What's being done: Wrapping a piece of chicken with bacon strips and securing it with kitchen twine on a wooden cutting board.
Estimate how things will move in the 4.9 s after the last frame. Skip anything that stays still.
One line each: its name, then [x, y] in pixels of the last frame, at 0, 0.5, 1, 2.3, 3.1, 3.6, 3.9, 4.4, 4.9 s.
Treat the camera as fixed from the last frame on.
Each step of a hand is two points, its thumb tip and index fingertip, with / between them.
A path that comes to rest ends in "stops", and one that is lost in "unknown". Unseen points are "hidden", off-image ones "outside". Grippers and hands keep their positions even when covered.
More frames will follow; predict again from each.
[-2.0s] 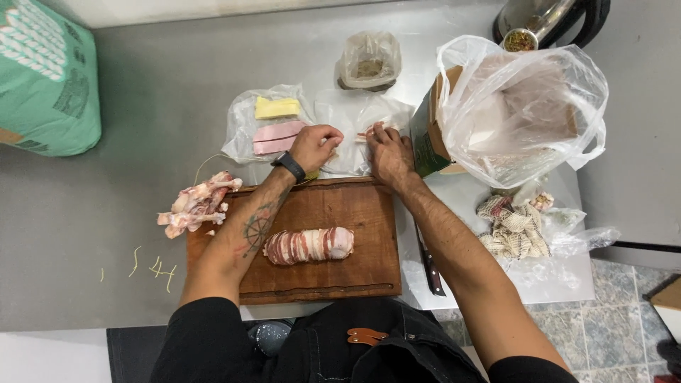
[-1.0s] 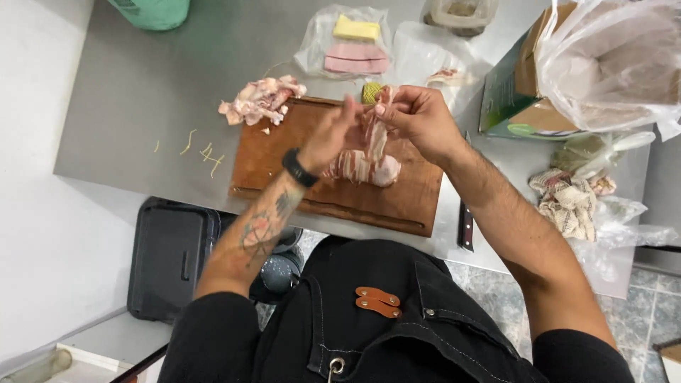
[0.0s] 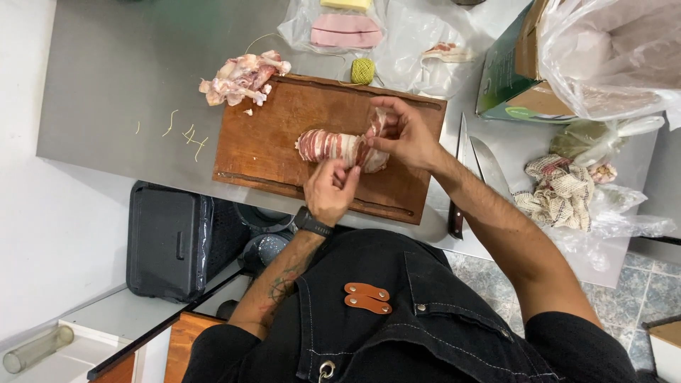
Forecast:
bacon strip: [375, 144] [377, 143] [378, 144] [377, 159] [377, 158] [377, 157] hidden hidden hidden
bacon strip: [446, 53] [446, 53] [446, 53] [446, 53] [446, 53] [446, 53] [446, 53] [461, 58] [456, 21]
left hand: [356, 169]/[346, 168] [367, 156]/[366, 147] [366, 168]/[362, 167] [361, 173]/[376, 141] [361, 174]/[374, 141] [356, 182]/[377, 137] [379, 175]/[396, 149] [444, 67]/[454, 57] [449, 8]/[453, 9]
right hand: [367, 144]/[370, 98] [370, 136]/[383, 90] [378, 134]/[390, 108] [372, 177]/[386, 130] [371, 175]/[396, 142] [370, 173]/[407, 143] [378, 186]/[414, 159] [436, 168]/[457, 150] [429, 100]/[447, 98]

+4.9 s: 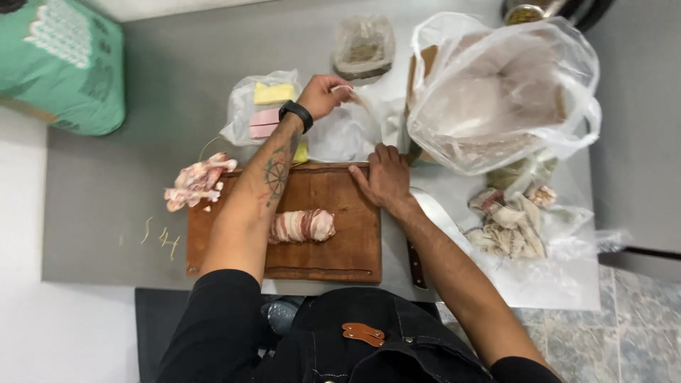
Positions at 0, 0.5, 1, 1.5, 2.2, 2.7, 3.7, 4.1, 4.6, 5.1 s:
bacon strip: [356, 98] [279, 158] [298, 218] [316, 233] [319, 231] [317, 233] [319, 235] [311, 233] [295, 237] [296, 234]
left hand: [348, 89]/[353, 88] [285, 155]/[296, 154] [296, 209]/[304, 199] [318, 214]/[323, 201] [323, 207]/[325, 203] [314, 243]/[326, 215] [318, 245]/[328, 223] [307, 247]/[318, 200] [258, 253]/[238, 207] [267, 253]/[255, 228]
right hand: [349, 169]/[371, 160] [348, 169]/[348, 157] [307, 219]/[321, 190] [314, 240]/[330, 228] [309, 265]/[325, 263] [329, 242]/[333, 232] [322, 239]/[325, 229] [309, 244]/[311, 216] [279, 264]/[281, 207] [305, 222]/[291, 211]

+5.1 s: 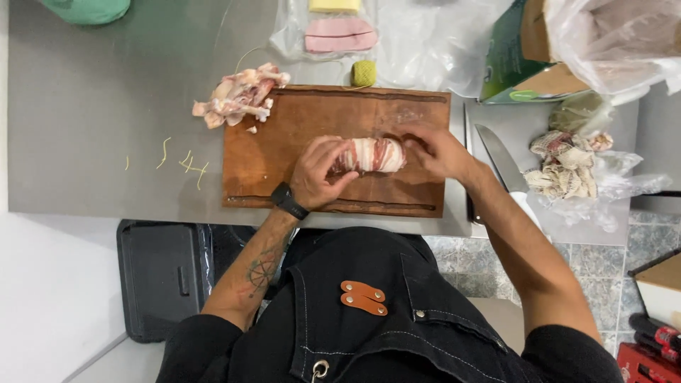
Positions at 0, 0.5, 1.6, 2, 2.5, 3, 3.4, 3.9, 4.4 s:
bacon strip: [393, 155] [394, 150] [414, 97] [411, 193] stops
small bacon piece: hidden hidden hidden hidden hidden [451, 145] [398, 170] [338, 191] [276, 164]
left hand: [357, 174]/[349, 143] [384, 180]/[377, 172] [400, 113]/[389, 94] [411, 201]/[408, 187] [413, 169]/[407, 141] [398, 161]/[402, 150] [392, 180]/[394, 173] [345, 197]/[339, 180] [278, 169]/[261, 158]
right hand: [405, 142]/[391, 129] [400, 146]/[393, 139] [421, 103]/[418, 113] [424, 147]/[422, 148] [405, 143]/[412, 146] [454, 147]/[452, 150] [410, 157]/[406, 158] [346, 195]/[331, 169] [275, 155]/[267, 145]

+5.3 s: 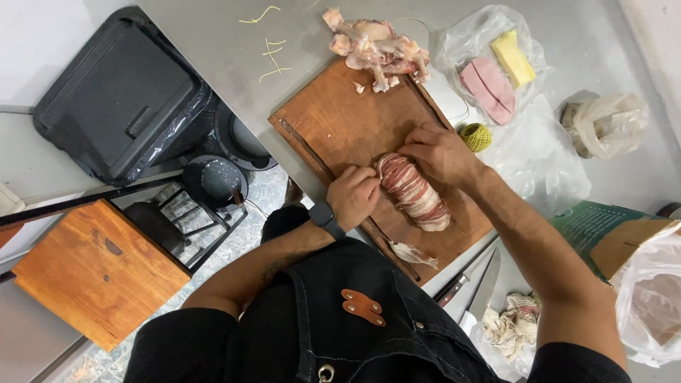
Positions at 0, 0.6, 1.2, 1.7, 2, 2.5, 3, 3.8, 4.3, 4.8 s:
bacon-wrapped chicken roll: [413, 191] [416, 194] [411, 189] [425, 202] stops
bacon strip: [413, 254] [413, 254] [413, 254] [414, 256] [406, 249] [426, 246] [432, 213] [437, 215] [429, 212] [440, 214]
left hand: [379, 181]/[380, 179] [384, 184]/[416, 142] [396, 216]/[433, 180] [417, 226]/[445, 193] [417, 255]/[448, 224] [428, 260]/[433, 245] [436, 238]/[428, 236] [447, 239]/[455, 235] [448, 246]/[468, 223] [444, 245]/[466, 219]
right hand: [407, 153]/[402, 153] [399, 202]/[420, 147] [410, 226]/[466, 196] [435, 274]/[466, 262] [434, 274]/[445, 271] [476, 278]/[475, 273] [480, 220]/[481, 217] [479, 225]/[482, 208] [469, 228]/[472, 225] [484, 236]/[483, 234]

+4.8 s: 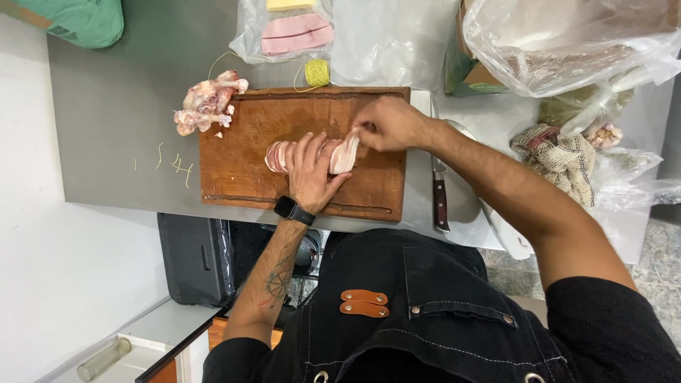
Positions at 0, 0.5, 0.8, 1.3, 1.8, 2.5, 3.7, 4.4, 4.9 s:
bacon-wrapped chicken roll: [310, 156] [310, 157] [310, 157] [311, 160] [308, 160] [306, 162] [289, 167] [290, 162] [292, 162]
left hand: [352, 174]/[336, 141] [354, 179]/[349, 145] [347, 176]/[353, 156] [353, 179]/[348, 140] [327, 136]/[345, 117] [343, 182]/[358, 151] [276, 196]/[269, 136] [302, 177]/[300, 146] [307, 182]/[307, 145]
right hand: [356, 140]/[360, 139] [352, 130]/[355, 125] [362, 133]/[365, 130] [341, 133]/[345, 126] [352, 135]/[347, 127] [345, 178]/[348, 159] [306, 191]/[323, 131] [315, 182]/[301, 130] [307, 185]/[303, 130]

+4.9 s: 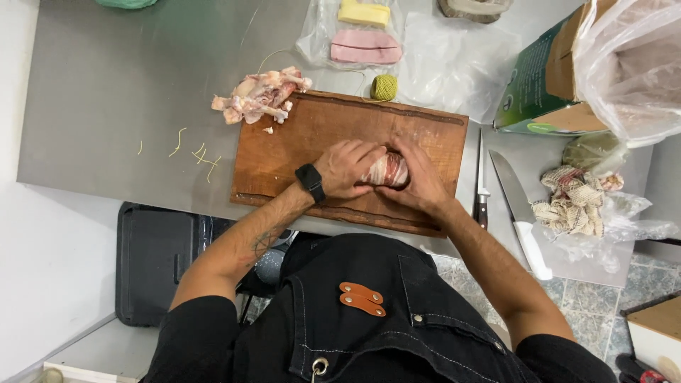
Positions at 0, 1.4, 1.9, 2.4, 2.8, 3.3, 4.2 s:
bacon-wrapped chicken roll: [369, 167] [364, 166] [368, 168] [372, 166] [367, 165] [373, 170] [387, 176]
checked kitchen cloth: [570, 202] [570, 202] [570, 202] [570, 202] [570, 202] [570, 202] [592, 206]
left hand: [371, 190]/[383, 153] [387, 185]/[383, 147] [282, 151]/[313, 130] [338, 168]/[325, 121] [352, 185]/[357, 145] [367, 185]/[376, 156] [557, 235]/[565, 217]
right hand: [378, 192]/[392, 137] [371, 170]/[381, 148] [408, 162]/[412, 143] [397, 164]/[409, 139] [378, 186]/[386, 150] [371, 186]/[384, 155] [678, 219]/[670, 219]

